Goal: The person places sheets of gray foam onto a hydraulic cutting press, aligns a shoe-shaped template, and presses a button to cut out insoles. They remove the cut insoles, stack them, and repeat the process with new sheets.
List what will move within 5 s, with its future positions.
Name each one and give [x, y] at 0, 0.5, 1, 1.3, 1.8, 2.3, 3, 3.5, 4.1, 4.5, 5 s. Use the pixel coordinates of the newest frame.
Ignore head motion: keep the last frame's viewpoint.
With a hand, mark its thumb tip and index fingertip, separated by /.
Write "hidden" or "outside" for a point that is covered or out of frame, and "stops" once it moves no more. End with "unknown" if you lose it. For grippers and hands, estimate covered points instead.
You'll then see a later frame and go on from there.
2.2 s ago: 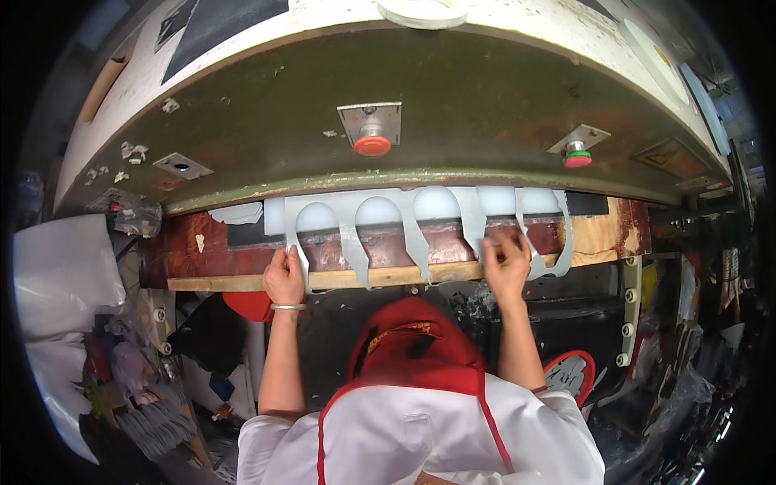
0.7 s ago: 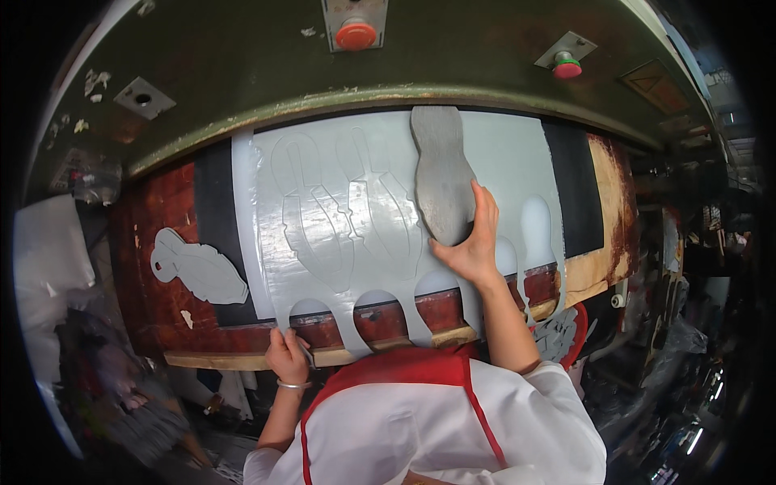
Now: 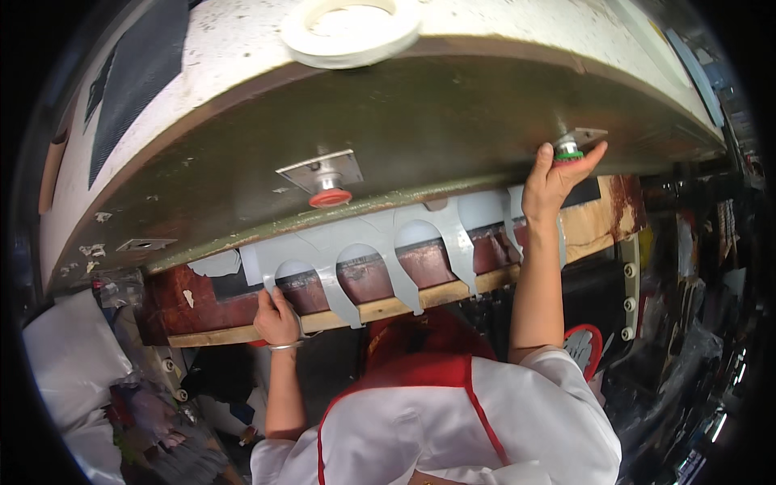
shoe-shaped cutting template: [435, 204] [435, 204] [442, 258] [485, 309] [521, 271] [513, 222] [513, 222] [527, 276] [576, 328] [599, 335] [597, 330]
gray foam sheet with cutouts: [386, 236] [393, 237] [401, 291] [411, 295] [416, 295] [388, 262] [397, 226] [389, 245] [457, 339] [471, 368] [473, 374]
bunch of cut gray insoles: hidden hidden hidden hidden hidden hidden hidden hidden hidden [514, 319] [457, 261]
sliding wooden press table: [370, 281] [409, 276] [434, 359] [446, 382] [446, 381] [431, 311] [506, 273] [551, 407] stops
left hand: [276, 291]/[279, 301] [271, 295]/[278, 307] [298, 366]/[307, 374] [311, 405]/[322, 410] [312, 402]/[322, 407] [278, 326]/[289, 334] [251, 271]/[259, 280] [276, 333]/[272, 324] [414, 352]/[416, 335] [497, 382]/[525, 353] [469, 279]/[464, 250]
right hand: [535, 145]/[599, 146] [518, 231]/[514, 245] [434, 312]/[458, 266] [477, 357]/[509, 302] [504, 296]/[542, 268] [564, 144]/[616, 141] [491, 212]/[493, 228] [490, 289]/[529, 260] [537, 351]/[558, 320] [572, 354]/[599, 342] [478, 400]/[486, 382]

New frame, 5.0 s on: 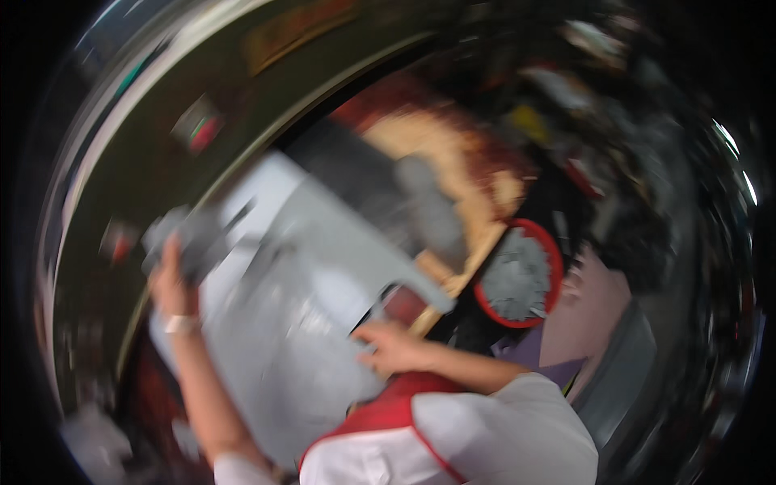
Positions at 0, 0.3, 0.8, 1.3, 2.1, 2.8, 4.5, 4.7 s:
gray foam sheet with cutouts: [309, 327] [290, 302] [306, 299] [291, 308] [279, 347] stops
bunch of cut gray insoles: [188, 242] [149, 225] [242, 298] [302, 353] [169, 306] [165, 338] [196, 424] [199, 421]
left hand: [175, 242]/[180, 233] [119, 208]/[133, 198] [265, 329]/[245, 296] [316, 368]/[309, 340] [192, 335]/[200, 309] [146, 353]/[149, 338] [200, 428]/[189, 411] [210, 427]/[197, 410]
right hand: [360, 355]/[354, 334] [338, 346]/[314, 302] [328, 345]/[304, 301] [318, 340]/[303, 299] [315, 375]/[292, 338] [307, 359]/[296, 331] [332, 359]/[318, 339] [353, 332]/[338, 312]

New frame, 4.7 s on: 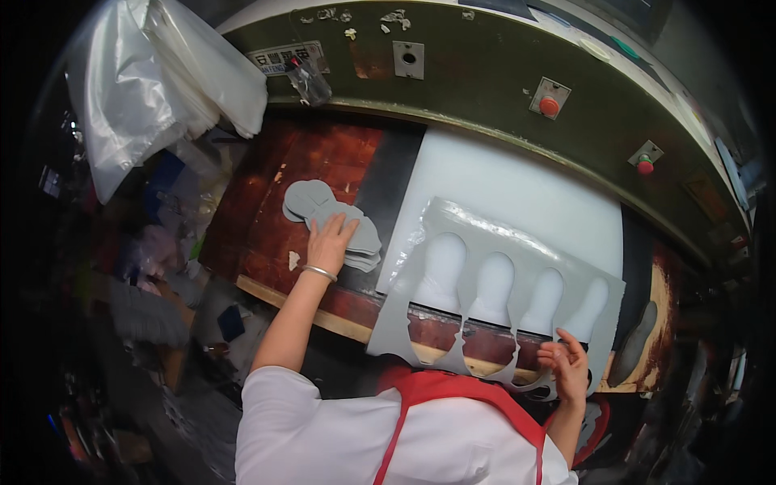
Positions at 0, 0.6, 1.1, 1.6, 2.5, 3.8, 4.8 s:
gray foam sheet with cutouts: [509, 297] [533, 313] [543, 361] outside [190, 467] hidden hidden
left hand: [336, 240]/[355, 219] [387, 287]/[377, 269] [481, 300]/[480, 279] [507, 476]/[531, 474] outside outside outside
right hand: [555, 353]/[558, 332] [594, 355]/[602, 356] [547, 439]/[547, 435] outside [216, 443]/[212, 437] outside unknown

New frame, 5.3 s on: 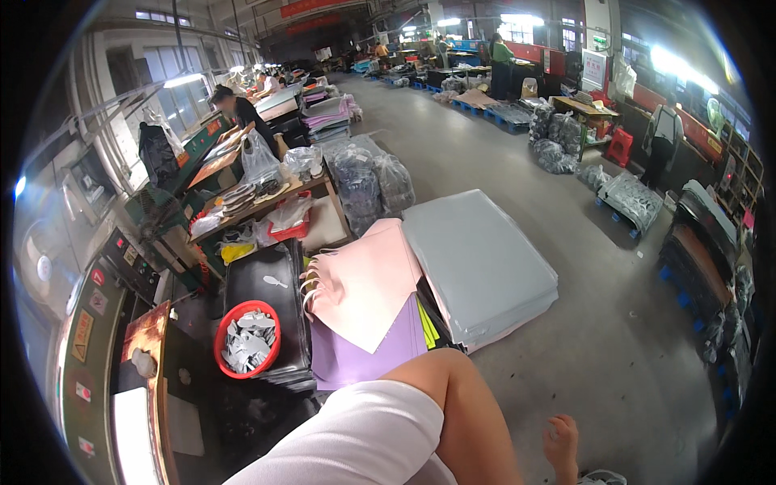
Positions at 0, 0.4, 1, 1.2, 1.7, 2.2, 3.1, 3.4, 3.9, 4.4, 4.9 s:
plain gray foam sheet: [478, 263] [478, 263] [478, 263] [478, 263] [478, 263] [478, 263] [478, 263] [478, 263] [474, 275] [481, 259] [489, 238]
right hand: [544, 434]/[550, 422] [525, 426]/[528, 417] [560, 447]/[562, 439] [590, 444]/[593, 435] [478, 430]/[480, 423] unknown

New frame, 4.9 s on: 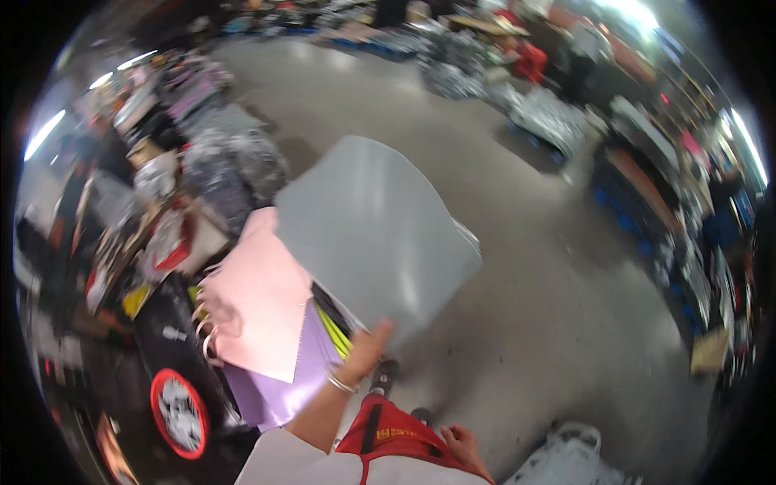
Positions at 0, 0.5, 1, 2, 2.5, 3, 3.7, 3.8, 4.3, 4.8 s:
plain gray foam sheet: [376, 233] [359, 389] [336, 480] [157, 480] hidden outside outside outside outside outside
left hand: [388, 322]/[381, 329] [427, 459]/[425, 448] outside outside outside unknown
right hand: [441, 429]/[442, 433] [445, 436]/[438, 422] outside unknown

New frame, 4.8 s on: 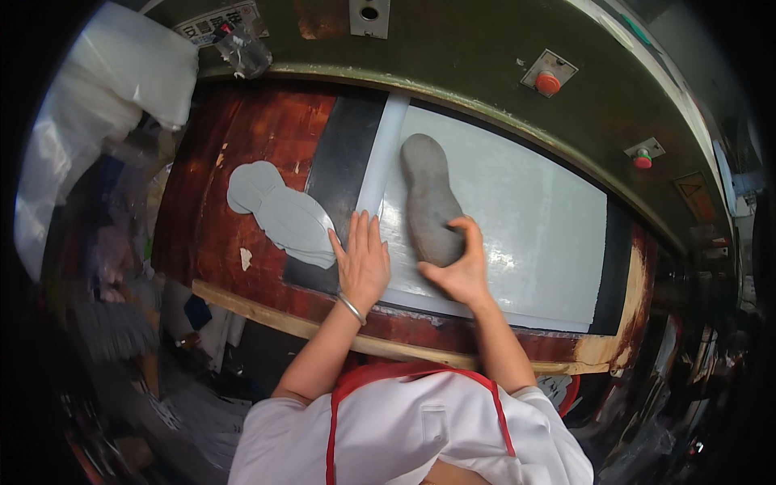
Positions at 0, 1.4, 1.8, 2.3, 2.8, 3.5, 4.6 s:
shoe-shaped cutting template: [430, 200] [430, 169] [430, 169] [415, 206] [472, 218] [489, 180] [460, 221]
sliding wooden press table: [412, 331] [439, 241] [447, 271] [437, 329] [437, 329] [484, 218] [440, 354]
left hand: [382, 245]/[372, 219] [396, 190]/[397, 185] [390, 242]/[393, 236] [374, 269]/[381, 242] [375, 256]/[382, 232] [414, 198]/[418, 191] [396, 349]/[394, 347]
right hand: [426, 264]/[452, 224] [539, 237]/[541, 230] [540, 251]/[539, 251] [419, 262]/[450, 202] [471, 269]/[505, 210] [619, 166]/[651, 188] [455, 280]/[491, 226]

